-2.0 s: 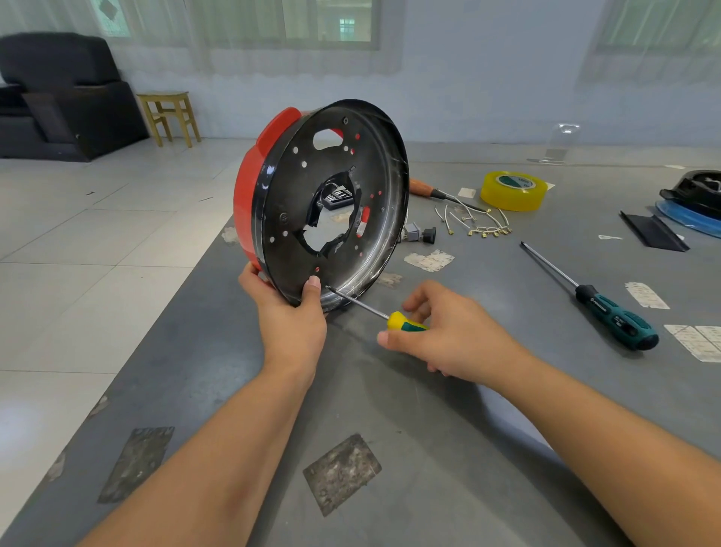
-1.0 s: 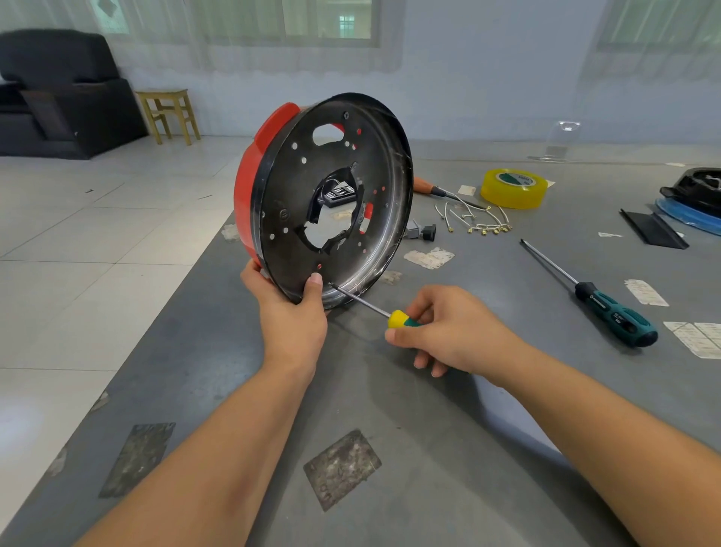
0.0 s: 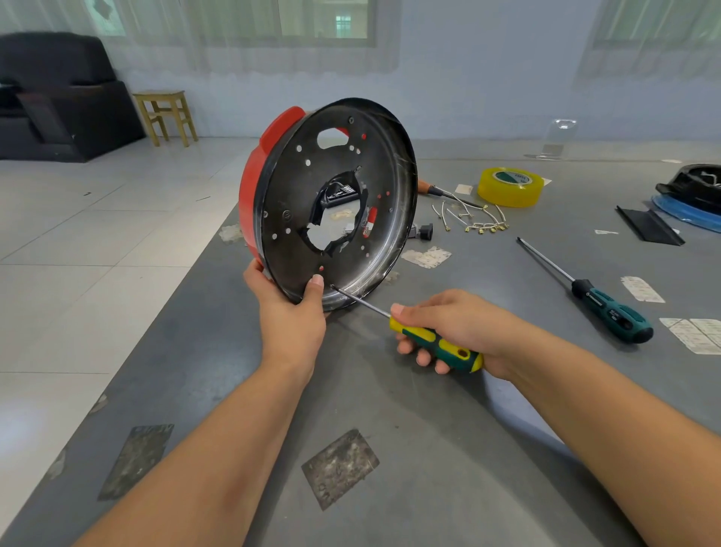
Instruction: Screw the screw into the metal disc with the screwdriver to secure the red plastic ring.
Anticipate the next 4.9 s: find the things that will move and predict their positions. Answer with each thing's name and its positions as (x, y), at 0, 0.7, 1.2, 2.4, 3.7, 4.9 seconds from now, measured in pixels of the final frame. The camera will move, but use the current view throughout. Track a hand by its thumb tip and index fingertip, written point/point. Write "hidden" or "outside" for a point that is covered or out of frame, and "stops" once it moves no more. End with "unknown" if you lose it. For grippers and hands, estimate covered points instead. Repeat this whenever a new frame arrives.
metal disc with red plastic ring: (329, 205) (332, 206) (331, 206) (287, 207) (302, 212) (318, 203)
yellow and green screwdriver: (410, 330) (403, 324) (403, 322) (399, 273) (391, 258) (512, 260)
left hand: (316, 278)/(281, 257) (320, 278)/(282, 255) (320, 278)/(281, 253) (301, 269)/(263, 266) (290, 272)/(268, 266) (309, 262)/(280, 259)
right hand: (387, 308)/(399, 337) (374, 332)/(398, 333) (378, 333)/(400, 336) (433, 257)/(414, 257) (405, 244)/(422, 236) (521, 267)/(530, 253)

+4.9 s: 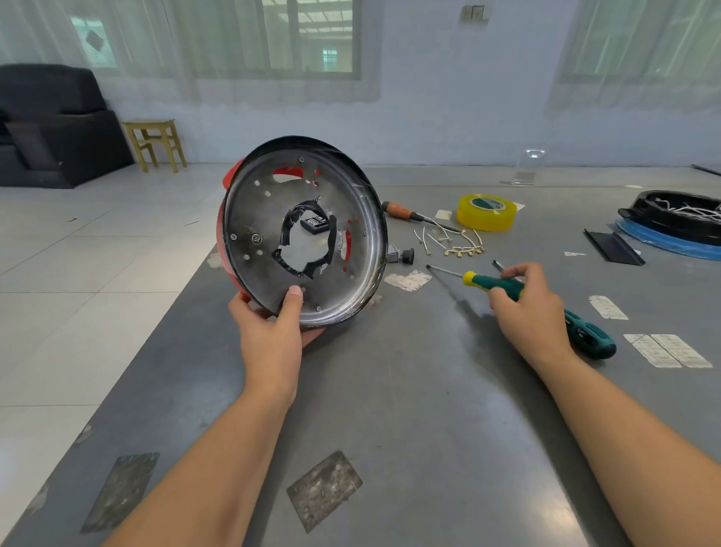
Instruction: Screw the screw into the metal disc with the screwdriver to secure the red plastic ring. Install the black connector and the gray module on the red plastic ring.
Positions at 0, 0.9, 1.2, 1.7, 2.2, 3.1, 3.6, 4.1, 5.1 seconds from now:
metal disc with red plastic ring: (303, 232) (378, 333) (367, 346) (362, 346) (340, 336) (319, 319) (320, 325) (319, 325) (323, 340)
yellow and green screwdriver: (487, 282) (473, 291) (484, 300) stops
black connector: (407, 257) (407, 257) (407, 257) (407, 257) (407, 257) (403, 253) (418, 276) (355, 326) (341, 341)
left hand: (295, 288)/(267, 286) (332, 417)/(331, 324) (325, 422)/(309, 349) (370, 393)/(365, 358) (353, 370)/(339, 371) (318, 338)/(315, 350) (331, 347)/(312, 360) (339, 354)/(347, 306) (339, 348)/(330, 330)
right hand: (495, 289)/(503, 276) (483, 287)/(472, 285) (443, 298)/(424, 288) (444, 307)/(423, 276) (438, 288)/(434, 281) (405, 261)/(408, 255) (409, 279)/(414, 263) (331, 334)/(356, 312) (357, 340)/(350, 315)

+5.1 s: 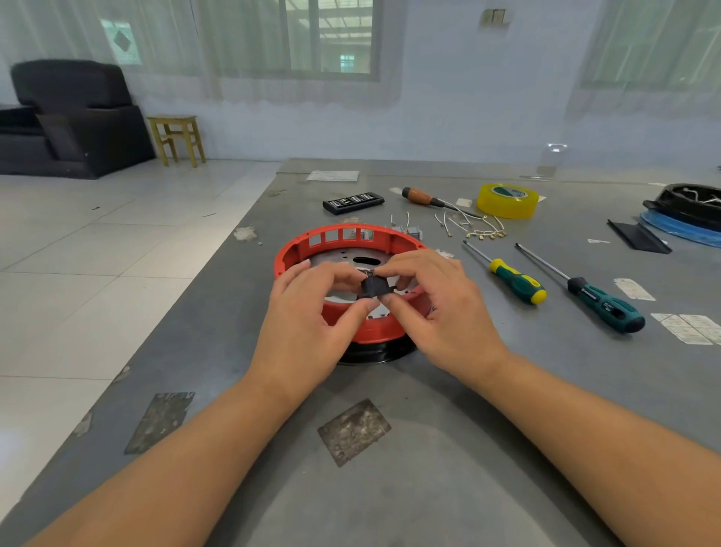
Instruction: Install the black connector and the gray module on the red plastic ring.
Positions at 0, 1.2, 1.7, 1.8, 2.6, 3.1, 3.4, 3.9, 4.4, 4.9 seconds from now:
black connector: (375, 286) (374, 296) (374, 303) (376, 303) (376, 305) stops
left hand: (369, 300)/(363, 281) (351, 311)/(363, 292) (363, 321)/(374, 289) (363, 322)/(372, 288) (366, 348)/(370, 293) (371, 344)/(373, 299) stops
right hand: (387, 294)/(382, 269) (389, 295)/(388, 286) (384, 300)/(387, 290) (383, 310)/(387, 285) (387, 343)/(387, 294) (386, 341)/(386, 295) stops

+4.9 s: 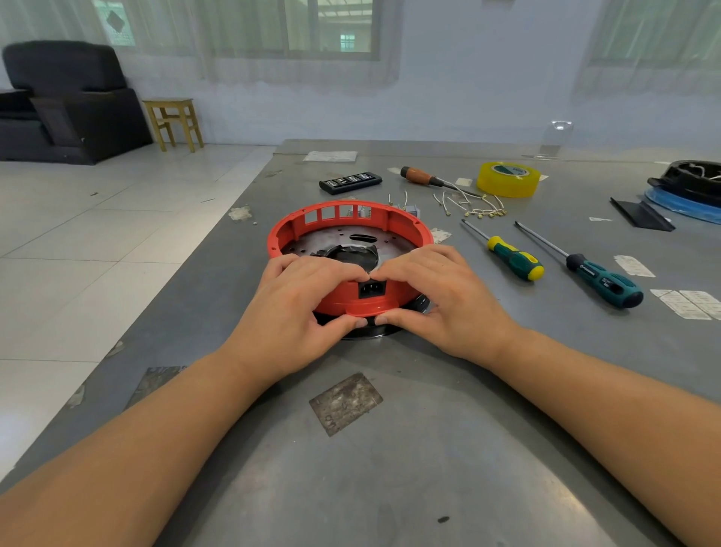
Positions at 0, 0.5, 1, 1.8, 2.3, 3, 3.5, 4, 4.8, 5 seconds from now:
metal disc with red plastic ring: (351, 268) (352, 265) (349, 270) (327, 270) (310, 260) (303, 250) (303, 252) (307, 253) stops
black connector: (371, 288) (272, 211) stops
gray module: (411, 211) (411, 211) (411, 211) (411, 211) (411, 211) (407, 212) (407, 229) (406, 254) (367, 271) (366, 273)
left hand: (362, 318)/(364, 277) (342, 315)/(347, 271) (288, 296)/(312, 277) (353, 288)/(342, 290) (331, 275)/(329, 284) (313, 275)/(318, 280) (316, 279)/(318, 279) (323, 279)/(326, 274) (362, 287)/(360, 257) (355, 285)/(360, 253)
right hand: (378, 312)/(375, 273) (398, 304)/(404, 257) (409, 296)/(406, 261) (367, 309)/(379, 257) (408, 281)/(409, 244) (411, 228)/(413, 199) (413, 232)/(412, 216) (394, 260)/(392, 239) (368, 287)/(372, 255) (368, 287)/(373, 251)

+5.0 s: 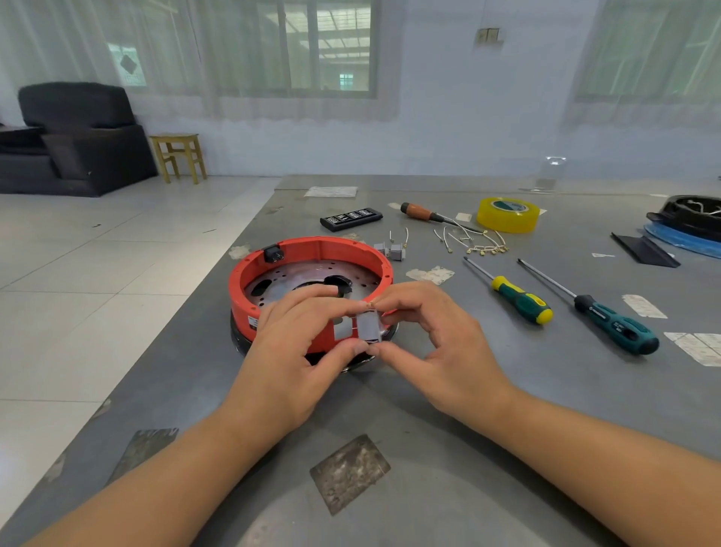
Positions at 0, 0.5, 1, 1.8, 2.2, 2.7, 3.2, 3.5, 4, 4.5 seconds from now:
gray module: (370, 326) (369, 325) (365, 330) (365, 335) (356, 332) (349, 330) (345, 328) (340, 324) (327, 322) (329, 327)
left hand: (359, 340)/(364, 304) (358, 347)/(369, 311) (353, 348)/(363, 305) (361, 345)/(363, 320) (365, 342)/(350, 320) (350, 348)/(328, 314) (354, 341)/(328, 316) (345, 333)/(323, 322) (319, 326)/(306, 311) (308, 324)/(313, 300)
right hand: (372, 340)/(377, 302) (373, 342)/(380, 305) (372, 344)/(373, 306) (358, 345)/(370, 322) (364, 344)/(362, 321) (366, 339)/(361, 326) (357, 334)/(353, 321) (347, 332)/(351, 291) (331, 330)/(338, 304) (344, 326)/(333, 296)

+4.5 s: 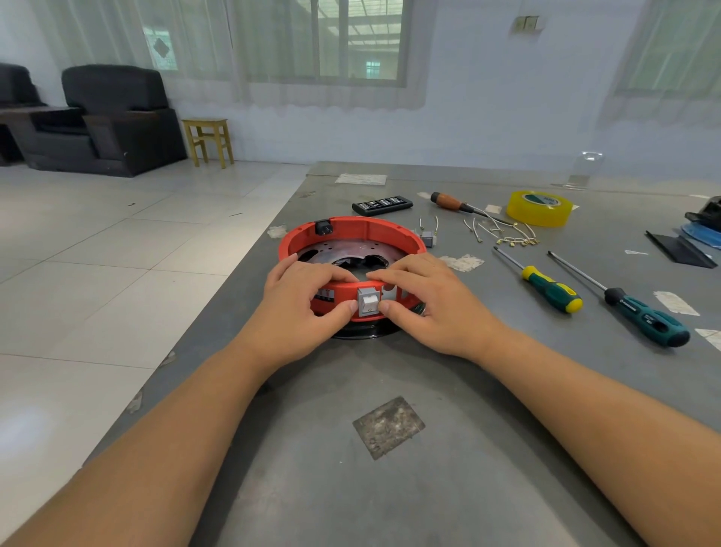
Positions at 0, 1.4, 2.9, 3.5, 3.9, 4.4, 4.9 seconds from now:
gray module: (428, 239) (428, 239) (427, 240) (436, 274) (415, 292) (398, 302) (385, 302)
left hand: (352, 295)/(356, 275) (362, 288)/(351, 288) (356, 283)/(361, 282) (357, 287)/(360, 282) (353, 293)/(361, 281) (370, 301)/(373, 280) (389, 309)/(387, 288)
right hand: (383, 300)/(373, 273) (373, 291)/(380, 286) (432, 248)/(425, 225) (431, 275)/(434, 265) (413, 310)/(419, 276) (389, 315)/(393, 276) (387, 301)/(394, 294)

